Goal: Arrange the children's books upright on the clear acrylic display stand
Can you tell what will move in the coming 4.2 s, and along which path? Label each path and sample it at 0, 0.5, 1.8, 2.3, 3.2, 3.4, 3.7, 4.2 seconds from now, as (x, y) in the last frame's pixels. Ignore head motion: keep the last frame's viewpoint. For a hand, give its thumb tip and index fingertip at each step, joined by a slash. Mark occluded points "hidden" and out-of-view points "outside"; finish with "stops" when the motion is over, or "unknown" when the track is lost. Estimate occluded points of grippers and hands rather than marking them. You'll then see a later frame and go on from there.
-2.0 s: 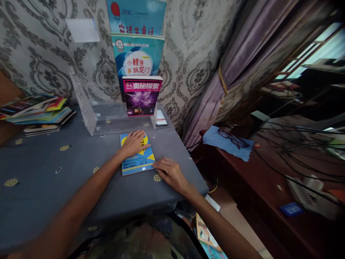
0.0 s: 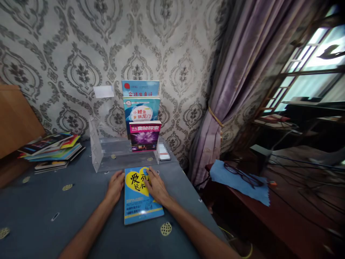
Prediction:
light blue book with yellow heart: (142, 194) (138, 187) (142, 169) (144, 160) (144, 159) (144, 158) (145, 155) (145, 149)
left hand: (126, 173)/(124, 171) (125, 168)/(125, 169) (131, 170)/(132, 170) (133, 165)/(134, 162) (132, 165)/(133, 161) (133, 163)/(133, 160) (133, 160)/(134, 157) (136, 154)/(135, 153)
right hand: (145, 180)/(144, 170) (146, 175)/(145, 174) (154, 165)/(151, 165) (155, 163)/(152, 158) (155, 163)/(152, 158) (155, 161)/(152, 157) (155, 158)/(151, 154) (156, 151)/(152, 148)

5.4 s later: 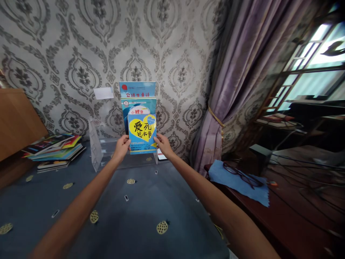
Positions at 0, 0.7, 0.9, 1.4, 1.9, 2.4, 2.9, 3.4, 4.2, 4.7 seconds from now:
light blue book with yellow heart: (142, 135) (142, 130) (141, 131) (141, 127) (142, 126) (142, 126) (142, 127) (142, 129) (142, 131) (142, 132)
left hand: (132, 140)/(132, 139) (130, 136)/(131, 134) (130, 136)/(131, 134) (130, 134)/(131, 132) (130, 133)/(132, 130) (129, 132)/(131, 129) (129, 134)/(131, 132) (129, 135)/(131, 134) (129, 137)/(131, 136) (129, 138)/(130, 137)
right hand: (153, 138)/(151, 137) (154, 132)/(151, 132) (154, 131)/(152, 130) (154, 128)/(152, 125) (154, 127)/(153, 124) (155, 127)/(153, 124) (155, 129)/(153, 126) (155, 131)/(153, 127) stops

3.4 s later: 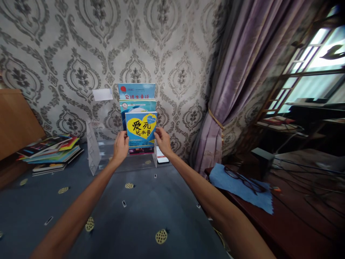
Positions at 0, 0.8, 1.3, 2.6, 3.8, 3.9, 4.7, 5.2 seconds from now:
light blue book with yellow heart: (141, 131) (141, 133) (141, 135) (140, 136) stops
right hand: (154, 133)/(152, 130) (154, 135)/(152, 131) (154, 136)/(152, 132) (154, 138)/(151, 134) (154, 140)/(152, 137) (154, 140)/(152, 137) (154, 142)/(152, 140) (154, 141)/(153, 135)

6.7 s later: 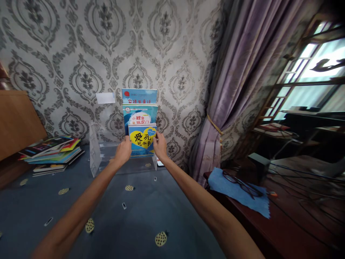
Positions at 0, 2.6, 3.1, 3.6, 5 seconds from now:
black book with colorful pictures: (45, 147) (46, 146) (44, 146) (42, 147) (45, 186)
left hand: (131, 142)/(130, 141) (66, 154)/(67, 153) unknown
right hand: (154, 138)/(152, 131) (92, 212)/(91, 215) (91, 214)/(93, 214) (93, 212)/(93, 214) (94, 211)/(92, 216)

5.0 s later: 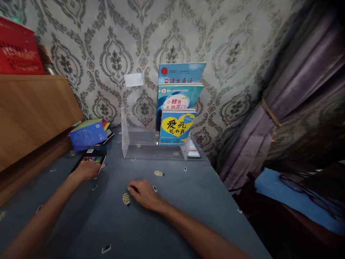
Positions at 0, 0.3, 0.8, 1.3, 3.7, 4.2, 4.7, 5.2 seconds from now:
black book with colorful pictures: (89, 161) (89, 165) (89, 165) (89, 165) (89, 165) (89, 165) (89, 165) (104, 182)
dark blue book: (88, 135) (87, 149) (78, 135) (88, 125) (87, 123) (89, 123) (92, 125) (93, 126)
left hand: (98, 172)/(97, 172) (96, 154)/(91, 149) (82, 141)/(82, 136) (93, 124)/(85, 120) (101, 123)/(93, 123) (98, 127)/(97, 128) (83, 131)/(88, 128) (101, 161)/(103, 156)

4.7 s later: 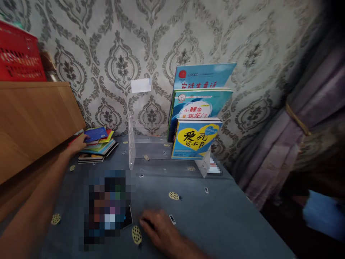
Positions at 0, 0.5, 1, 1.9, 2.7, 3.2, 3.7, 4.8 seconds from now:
black book with colorful pictures: (107, 207) (107, 209) (122, 223) (169, 246) (198, 236) (196, 234) (194, 237) (192, 238)
left hand: (84, 142)/(89, 137) (104, 177)/(105, 170) (111, 188)/(112, 181) (150, 194)/(150, 188) (174, 187)/(173, 187) (171, 200)/(173, 197) (168, 197)/(176, 191) (169, 200)/(169, 197)
right hand: (140, 222)/(139, 230) (139, 222)/(138, 230) (140, 218)/(137, 219) (164, 220)/(160, 211) (182, 211)/(176, 195) (181, 210)/(176, 195) (176, 204)/(172, 193) (186, 200)/(181, 190)

